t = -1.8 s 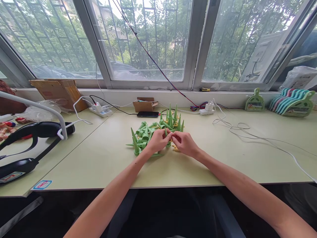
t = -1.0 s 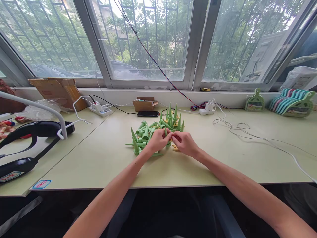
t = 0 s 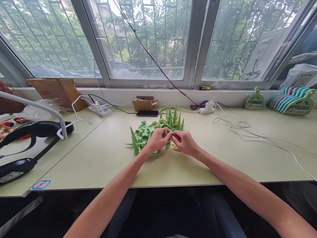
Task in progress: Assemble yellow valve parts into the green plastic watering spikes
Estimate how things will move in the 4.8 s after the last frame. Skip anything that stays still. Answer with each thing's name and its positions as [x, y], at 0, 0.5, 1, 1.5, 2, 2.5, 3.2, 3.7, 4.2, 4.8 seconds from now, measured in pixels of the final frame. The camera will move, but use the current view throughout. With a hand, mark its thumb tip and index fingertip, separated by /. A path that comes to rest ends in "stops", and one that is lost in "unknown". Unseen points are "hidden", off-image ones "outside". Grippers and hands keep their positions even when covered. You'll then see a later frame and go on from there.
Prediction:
left hand: [173, 133]/[172, 137] [172, 133]/[172, 137] [172, 133]/[172, 137] [172, 134]/[172, 137] [173, 134]/[171, 137] [173, 134]/[172, 137] [173, 131]/[171, 137] [170, 129]/[169, 134] stops

